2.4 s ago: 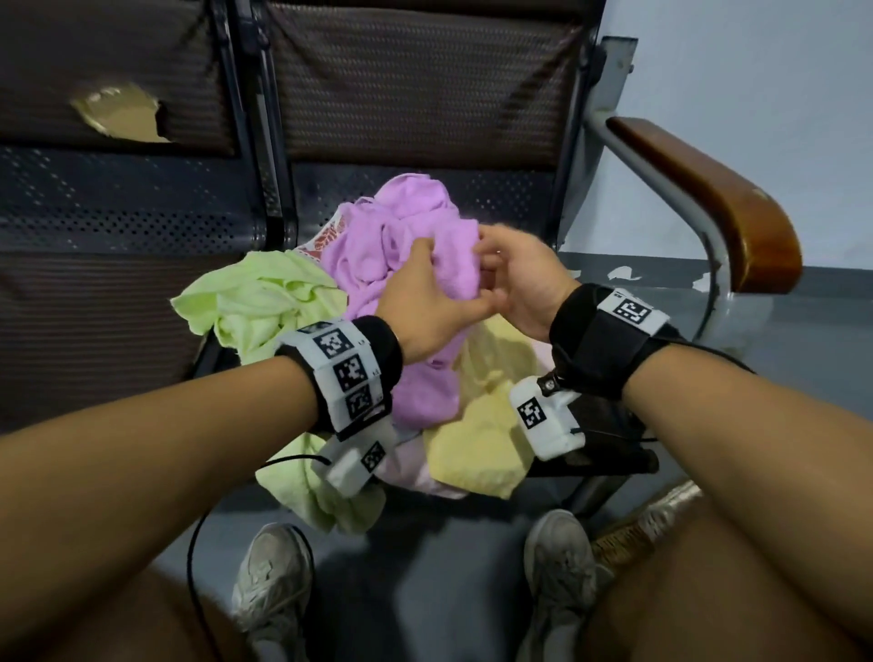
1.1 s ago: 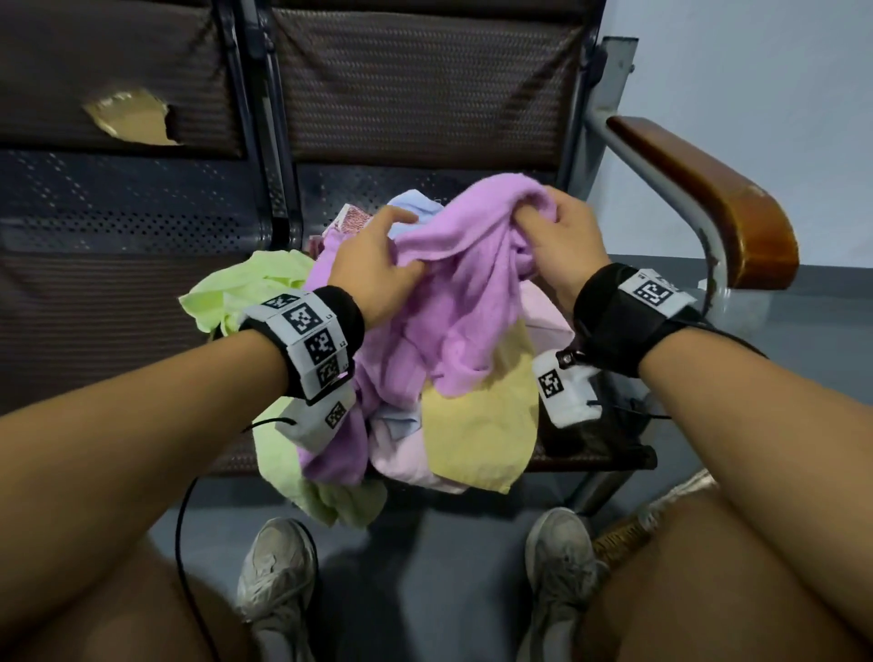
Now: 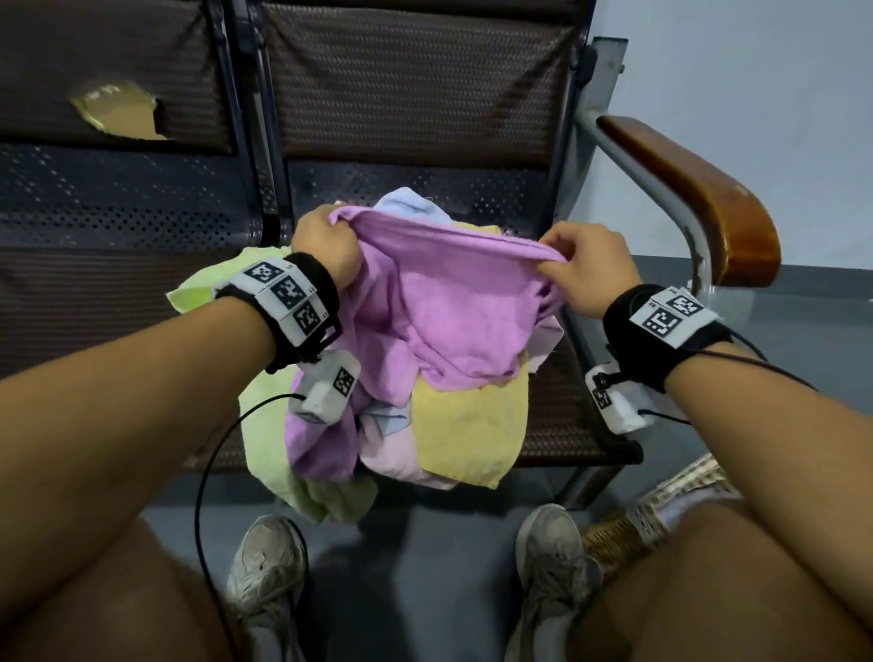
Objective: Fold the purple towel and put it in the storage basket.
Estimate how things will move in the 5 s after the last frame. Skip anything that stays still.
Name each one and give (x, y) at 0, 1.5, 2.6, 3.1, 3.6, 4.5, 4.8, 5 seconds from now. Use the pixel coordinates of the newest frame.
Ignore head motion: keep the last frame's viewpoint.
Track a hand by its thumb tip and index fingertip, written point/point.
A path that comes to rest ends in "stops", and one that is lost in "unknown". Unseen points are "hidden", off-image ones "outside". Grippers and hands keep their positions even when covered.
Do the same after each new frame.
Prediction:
purple towel: (443, 293) (417, 302) (419, 306) (416, 291) (419, 281) (430, 261) (445, 212) (463, 192)
left hand: (338, 220)/(352, 220) (380, 205)/(390, 199) (337, 230)/(329, 234) (318, 207)/(344, 195) (312, 189)/(321, 178) (330, 169)/(336, 185) (322, 92)/(320, 83) outside/(295, 30)
right hand: (537, 263)/(536, 259) (491, 305)/(452, 327) (473, 264)/(506, 289) (508, 282)/(511, 307) (499, 277)/(530, 276) (567, 245)/(572, 271) (607, 139)/(583, 169) (650, 43)/(673, 95)

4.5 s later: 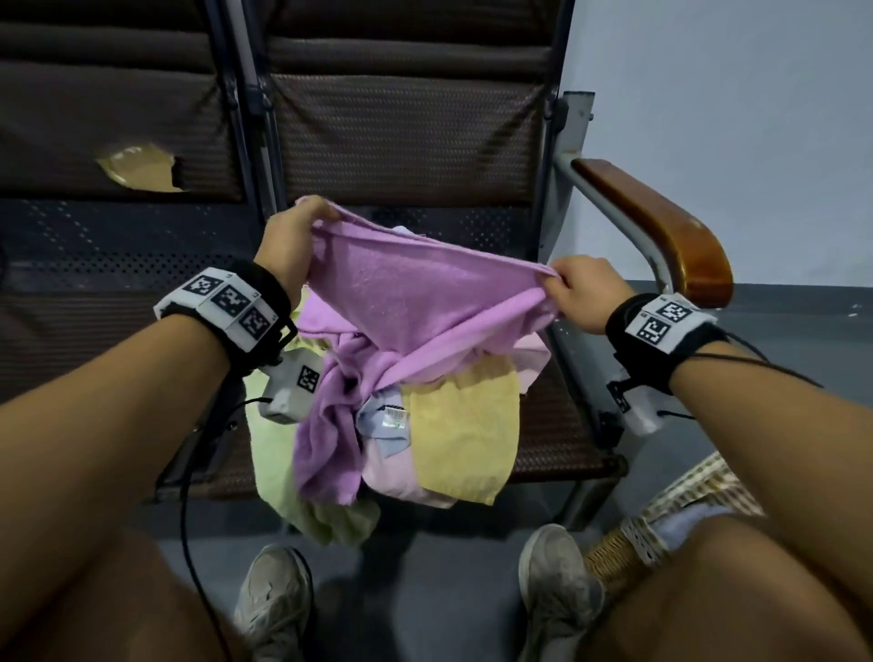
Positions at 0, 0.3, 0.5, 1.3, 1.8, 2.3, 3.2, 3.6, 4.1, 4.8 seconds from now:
purple towel: (423, 293) (435, 248) (451, 226) (471, 294) (490, 301) (482, 174) (458, 357) (456, 359) (455, 378) (490, 360)
left hand: (333, 219)/(338, 231) (326, 157)/(324, 149) (308, 83)/(303, 109) (506, 170)/(500, 202) (451, 174)/(461, 175) (409, 122)/(428, 115) (415, 305)/(403, 295) (413, 409)/(427, 367) (415, 332)/(399, 347) (474, 317)/(459, 297)
right hand: (546, 275)/(552, 298) (571, 186)/(551, 212) (595, 113)/(618, 153) (485, 135)/(473, 169) (484, 159)/(492, 188) (536, 122)/(539, 151) (500, 311)/(503, 296) (489, 411)/(482, 371) (497, 360)/(512, 374) (476, 331)/(476, 301)

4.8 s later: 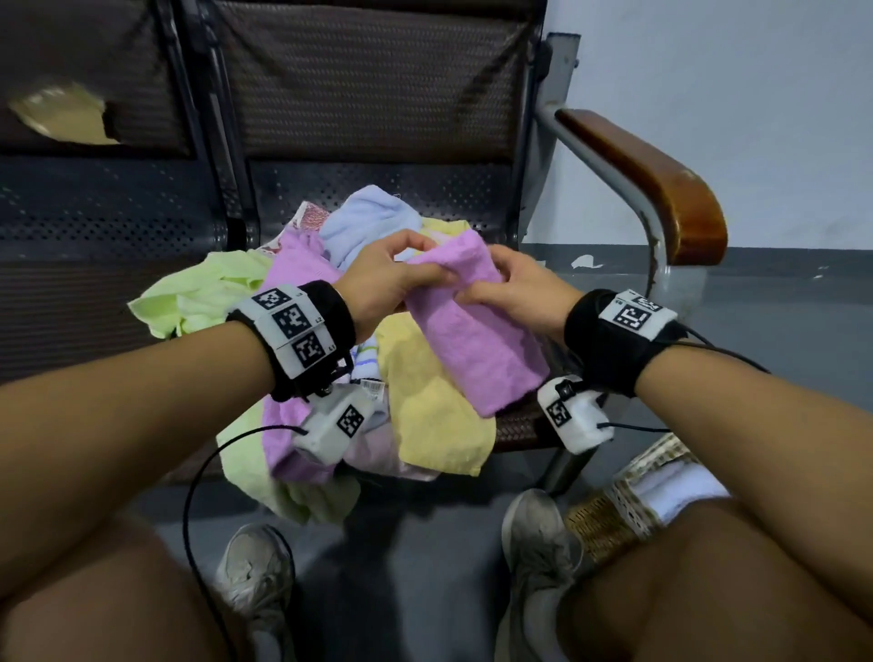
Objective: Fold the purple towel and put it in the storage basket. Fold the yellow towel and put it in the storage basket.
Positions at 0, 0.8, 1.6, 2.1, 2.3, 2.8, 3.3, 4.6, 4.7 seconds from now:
purple towel: (475, 325) (800, 463) (737, 504) (768, 507) stops
yellow towel: (434, 396) (434, 396) (434, 396) (434, 396) (434, 396) (422, 367) (364, 321) (364, 298) (371, 296)
left hand: (456, 279)/(439, 256) (745, 473)/(717, 461) (699, 496)/(690, 500) (571, 336)/(575, 343) (449, 310)/(453, 312) (394, 371)/(381, 344) (380, 278)/(381, 292) (337, 259)/(355, 276) (335, 247)/(357, 248)
right hand: (458, 294)/(457, 263) (805, 437)/(792, 432) (734, 489)/(746, 504) (571, 360)/(568, 365) (457, 305)/(450, 312) (415, 362)/(423, 351) (426, 310)/(411, 273) (439, 235)/(446, 236) (447, 255)/(450, 265)

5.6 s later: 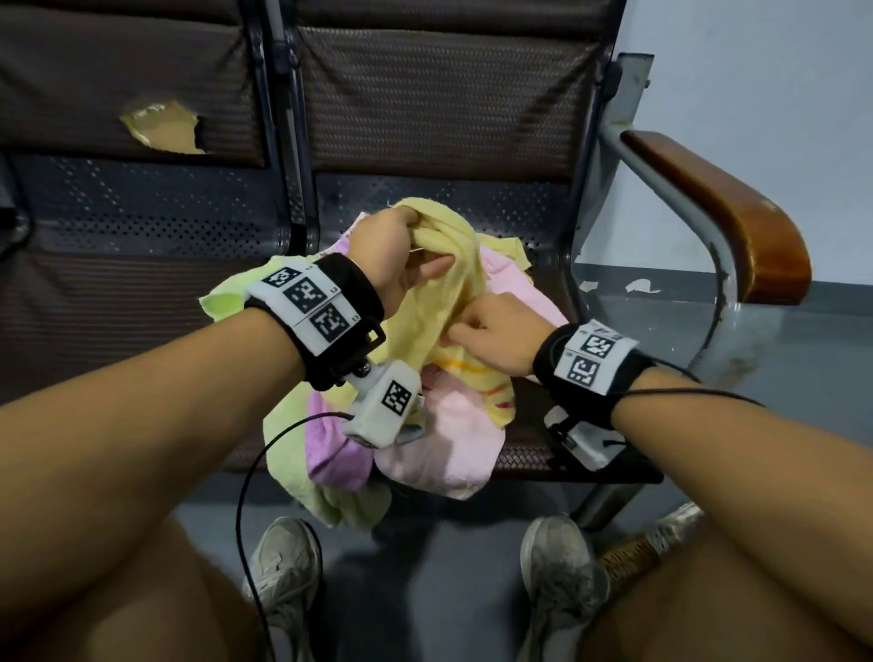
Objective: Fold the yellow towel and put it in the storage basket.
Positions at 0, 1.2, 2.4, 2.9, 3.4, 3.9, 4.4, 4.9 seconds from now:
yellow towel: (439, 300) (440, 300) (469, 242) (481, 223) (489, 242) (503, 255) (519, 238) (494, 310)
left hand: (416, 222)/(442, 222) (341, 237)/(349, 239) (349, 164)/(351, 149) (355, 26)/(355, 26) (409, 40)/(411, 73) (455, 137)/(473, 106) (481, 66)/(481, 71) (432, 302)/(439, 285)
right hand: (445, 327)/(465, 353) (517, 285)/(534, 312) (588, 153)/(595, 173) (656, 126)/(618, 155) (577, 107)/(571, 141) (557, 156)/(523, 149) (575, 122)/(599, 129) (531, 307)/(548, 321)

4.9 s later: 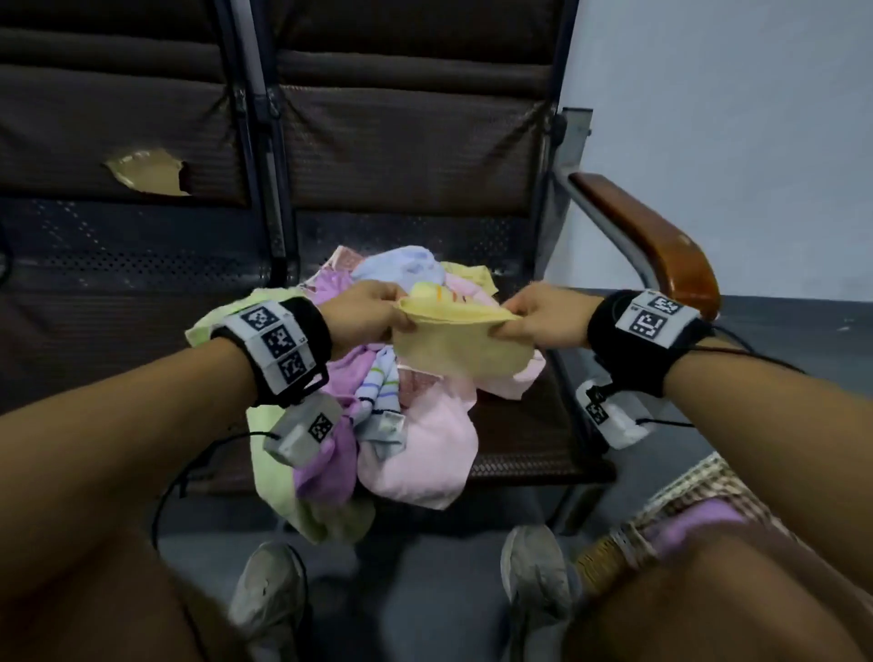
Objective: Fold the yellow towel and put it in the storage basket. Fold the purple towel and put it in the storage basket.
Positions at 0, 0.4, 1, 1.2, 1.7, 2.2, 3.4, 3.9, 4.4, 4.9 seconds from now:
yellow towel: (461, 334) (450, 397) (440, 374) (438, 369) (442, 381) (452, 379) (804, 582) (763, 637) (802, 641) hidden
left hand: (406, 330)/(411, 315) (410, 371)/(410, 372) (421, 377)/(420, 357) (405, 415)/(418, 374) (406, 348)/(394, 365) (432, 355)/(414, 363) (778, 593)/(750, 571) (727, 618)/(707, 595) (719, 488)/(721, 486) (422, 352)/(423, 356)
right hand: (492, 331)/(508, 343) (482, 382)/(485, 383) (454, 373)/(457, 365) (466, 415)/(461, 376) (462, 370)/(470, 380) (471, 378)/(472, 358) (824, 564)/(816, 560) (772, 608)/(778, 612) (708, 491)/(700, 487) (434, 342)/(433, 343)

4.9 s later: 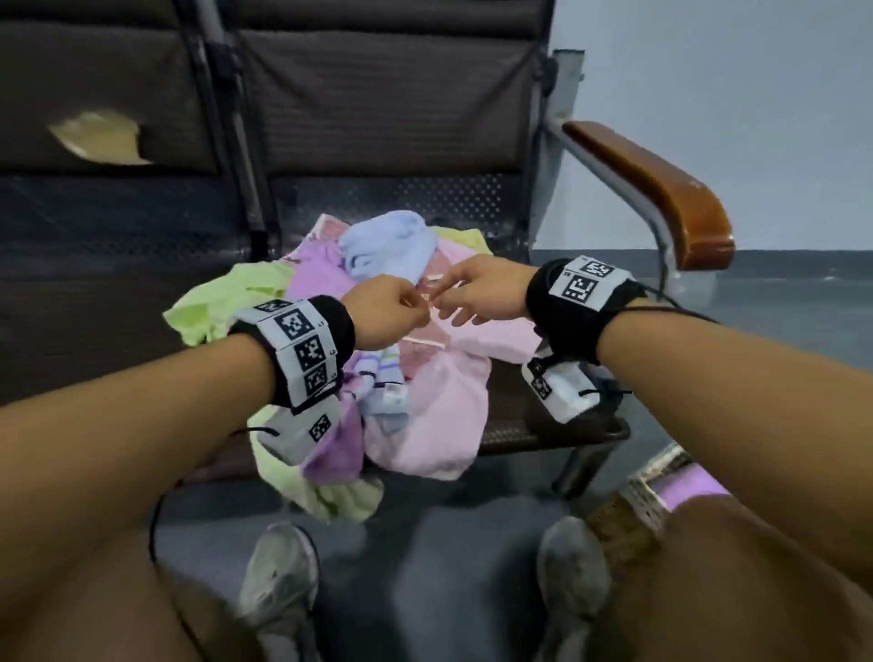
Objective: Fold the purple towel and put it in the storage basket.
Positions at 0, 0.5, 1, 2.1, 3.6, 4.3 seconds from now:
purple towel: (319, 280) (336, 353) (358, 330) (409, 330) (390, 311) (410, 293)
left hand: (423, 317)/(424, 322) (329, 342)/(322, 357) (378, 286)/(367, 306) (407, 292)/(410, 283) (333, 212)/(342, 225) (314, 219)/(339, 221)
right hand: (436, 305)/(433, 306) (377, 345)/(370, 336) (419, 281)/(423, 277) (430, 283)/(414, 254) (464, 324)/(480, 326) (489, 262)/(492, 276)

